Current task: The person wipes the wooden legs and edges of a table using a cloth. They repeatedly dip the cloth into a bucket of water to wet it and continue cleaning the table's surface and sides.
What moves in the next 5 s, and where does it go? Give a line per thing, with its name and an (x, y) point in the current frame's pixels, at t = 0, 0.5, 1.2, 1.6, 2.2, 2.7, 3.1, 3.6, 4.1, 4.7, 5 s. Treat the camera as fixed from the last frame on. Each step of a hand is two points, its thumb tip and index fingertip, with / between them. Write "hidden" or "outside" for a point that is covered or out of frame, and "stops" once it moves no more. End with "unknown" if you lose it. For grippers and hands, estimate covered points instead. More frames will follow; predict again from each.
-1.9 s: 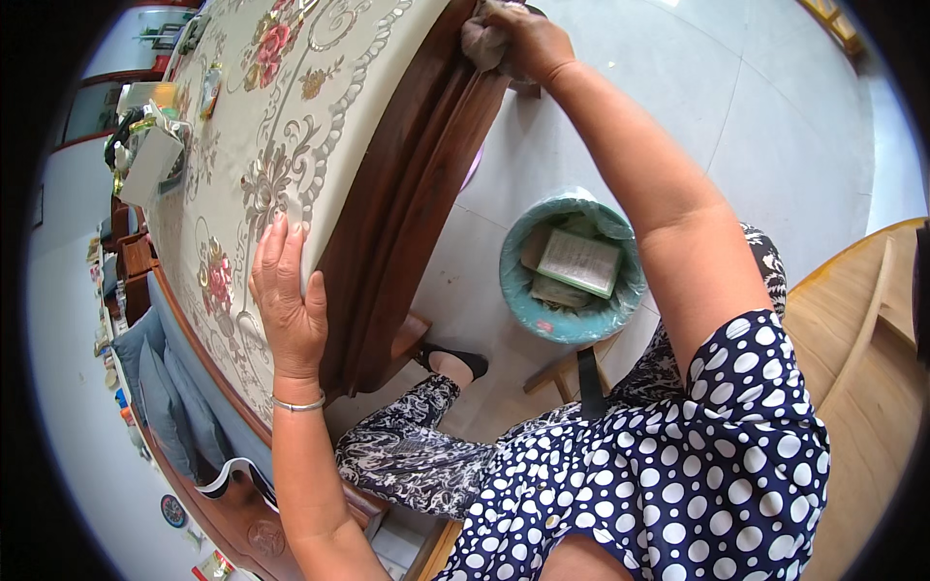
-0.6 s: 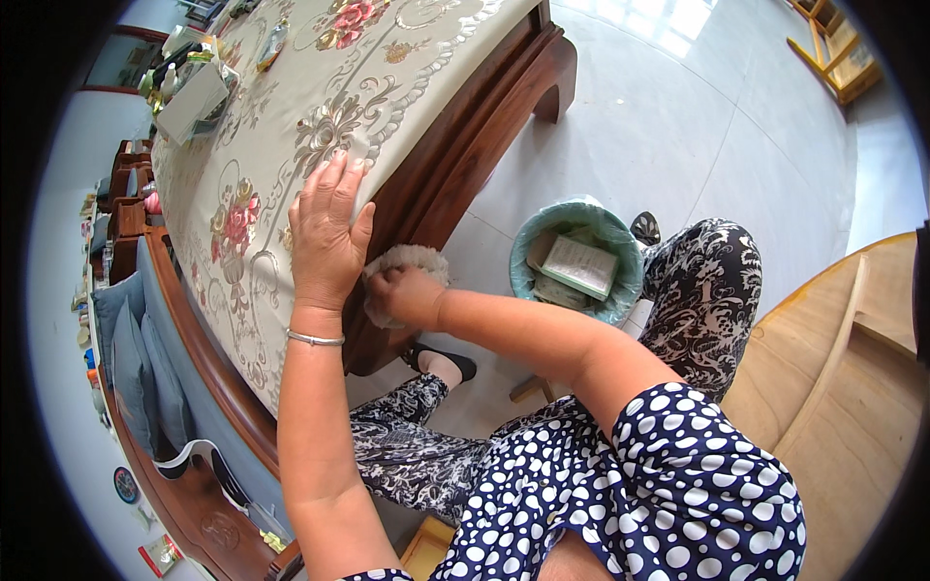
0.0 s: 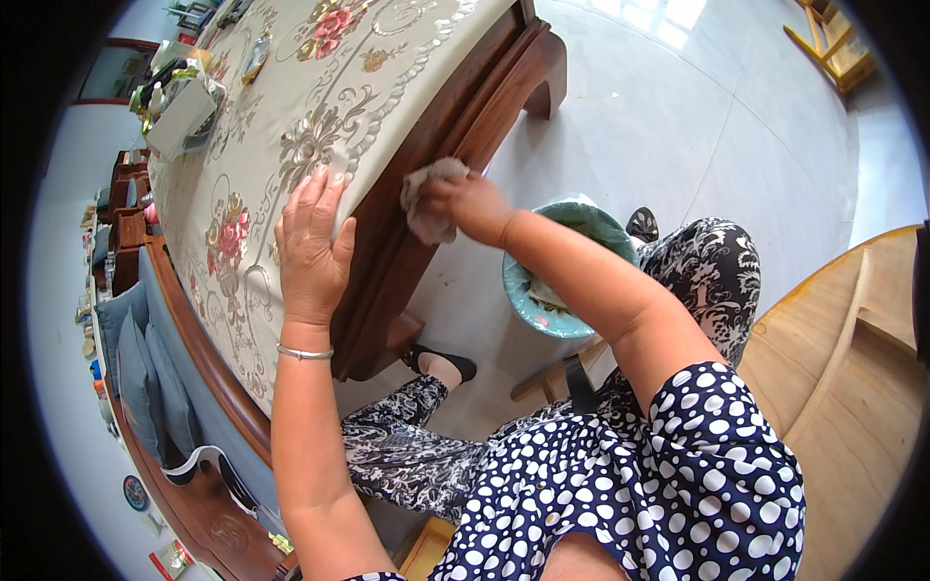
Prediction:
beige cleaning rag: (432, 198) (455, 163) (408, 259) (393, 336) (393, 320) (436, 206) (505, 93) (534, 44) (512, 55) (462, 139) (423, 219)
right hand: (444, 215)/(427, 211) (463, 179)/(449, 170) (410, 277)/(395, 269) (354, 383)/(346, 359) (379, 363)/(360, 356) (449, 218)/(430, 214) (513, 102)/(497, 94) (529, 39)/(540, 24) (513, 67)/(504, 51) (460, 159)/(444, 148) (425, 244)/(408, 238)

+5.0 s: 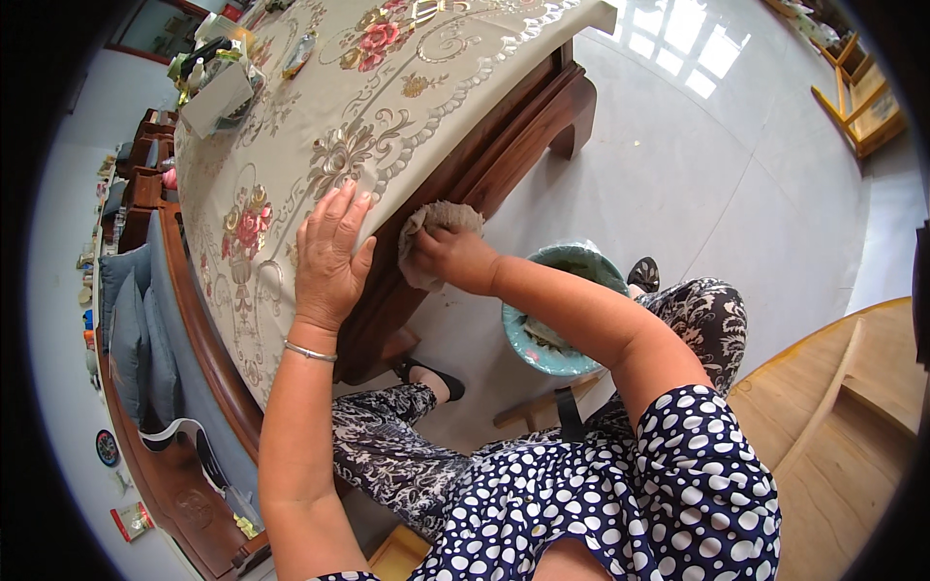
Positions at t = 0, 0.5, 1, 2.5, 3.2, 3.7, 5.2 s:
beige cleaning rag: (436, 240) (518, 128) (550, 98) (381, 339) (467, 186) (518, 124) (441, 224)
right hand: (435, 263)/(419, 255) (522, 141)/(504, 126) (553, 116)/(539, 95) (355, 378)/(335, 366) (478, 202)/(453, 188) (521, 136)/(501, 121) (446, 238)/(432, 232)

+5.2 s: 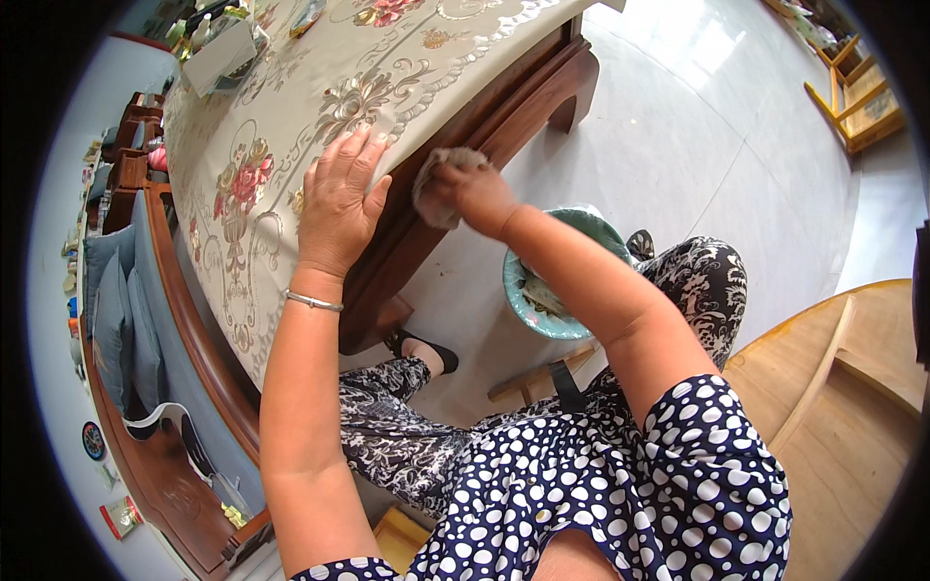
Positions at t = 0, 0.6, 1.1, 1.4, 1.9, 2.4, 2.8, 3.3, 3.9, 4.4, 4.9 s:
beige cleaning rag: (445, 184) (576, 98) (551, 36) (553, 38) (512, 81) (436, 166) (368, 278) (349, 296) (524, 61) (466, 114) (365, 255)
left hand: (385, 177)/(382, 137) (383, 180)/(382, 141) (378, 186)/(373, 147) (376, 189)/(372, 147) (369, 187)/(371, 145) (380, 177)/(379, 138) (393, 174)/(391, 133) (382, 178)/(383, 139) (375, 184)/(376, 143) (379, 180)/(380, 140) (388, 179)/(387, 138)
right hand: (449, 199)/(435, 193) (587, 86)/(585, 77) (531, 34)/(555, 15) (536, 50)/(555, 21) (504, 73)/(527, 63) (435, 173)/(450, 141) (346, 278)/(379, 232) (333, 286)/(345, 265) (544, 23)/(540, 13) (460, 93)/(483, 72) (346, 250)/(366, 209)

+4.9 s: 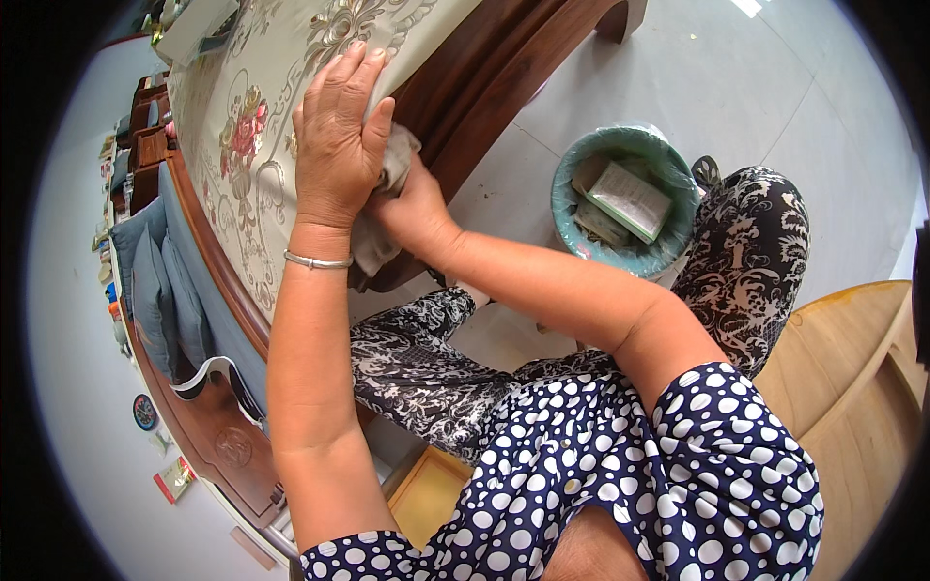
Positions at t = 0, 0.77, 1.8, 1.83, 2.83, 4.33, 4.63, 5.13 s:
beige cleaning rag: (384, 189) (371, 256) (493, 19) (489, 28) (421, 132) (535, 96) (557, 71) (531, 171)
left hand: (393, 101)/(385, 55) (393, 99)/(385, 55) (386, 102)/(381, 58) (385, 102)/(381, 58) (388, 96)/(379, 56) (416, 122)/(383, 78) (536, 151)/(484, 65) (572, 220)/(513, 151)
right hand: (361, 186)/(380, 138) (348, 250)/(366, 228) outside outside (410, 91)/(416, 71) (527, 76)/(525, 59) (546, 59)/(538, 37) (517, 179)/(514, 182)

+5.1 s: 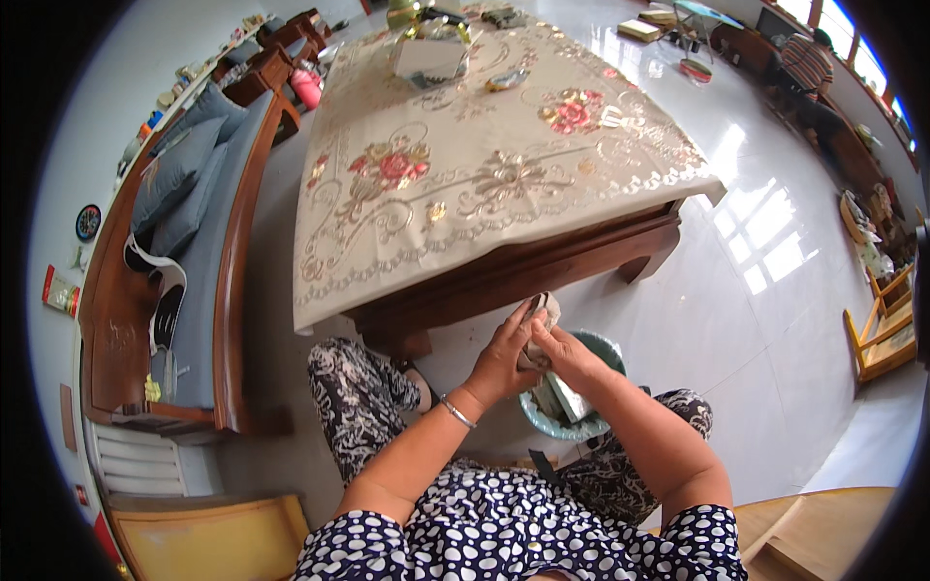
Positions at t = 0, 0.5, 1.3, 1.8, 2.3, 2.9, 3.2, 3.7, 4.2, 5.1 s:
beige cleaning rag: (541, 327) (397, 334) (396, 325) (539, 269) (507, 272) (402, 310) (374, 320) (401, 313) (472, 285) (647, 225)
left hand: (544, 369)/(541, 309) (382, 322)/(366, 323) (409, 323)/(384, 301) (523, 303)/(539, 267) (510, 288)/(529, 269) (400, 329)/(410, 305) (371, 339)/(375, 317) (397, 329)/(398, 304) (464, 307)/(475, 280) (636, 238)/(650, 222)
right hand: (536, 324)/(523, 329) (526, 365)/(530, 338) (529, 375)/(528, 342) (539, 351)/(545, 321) (536, 341)/(543, 313) (542, 337)/(547, 307) (546, 340)/(551, 311) (531, 371)/(541, 348) (555, 375)/(554, 353) (542, 385)/(540, 371)

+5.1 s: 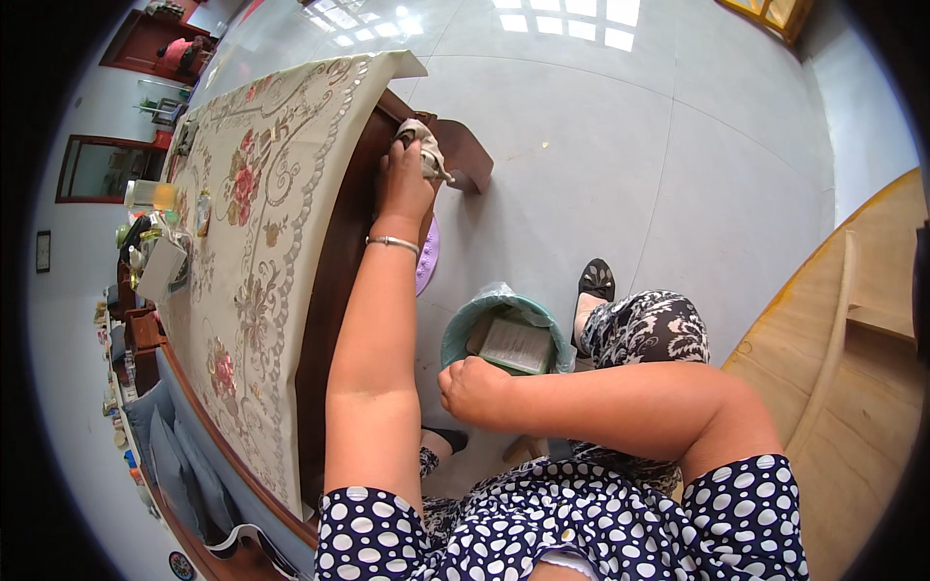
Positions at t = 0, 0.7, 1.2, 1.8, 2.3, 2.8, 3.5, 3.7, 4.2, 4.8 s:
beige cleaning rag: (418, 150) (374, 283) (350, 415) (347, 428) (372, 300) (432, 131) (401, 219) (380, 281) (359, 410) (356, 463)
left hand: (423, 172)/(418, 144) (382, 309)/(373, 278) (363, 436)/(345, 413) (361, 440)/(341, 424) (386, 321)/(375, 294) (434, 146)/(441, 122) (409, 238)/(409, 220) (392, 306)/(389, 276) (377, 432)/(366, 409) (372, 473)/(355, 458)
right hand: (472, 403)/(461, 389) (462, 374)/(451, 360) (463, 355)/(450, 344) (471, 371)/(456, 358) (478, 386)/(462, 366) (457, 384)/(449, 365) (457, 359)/(446, 343) (457, 357)/(445, 342) (466, 348)/(454, 338) (468, 355)/(455, 345)

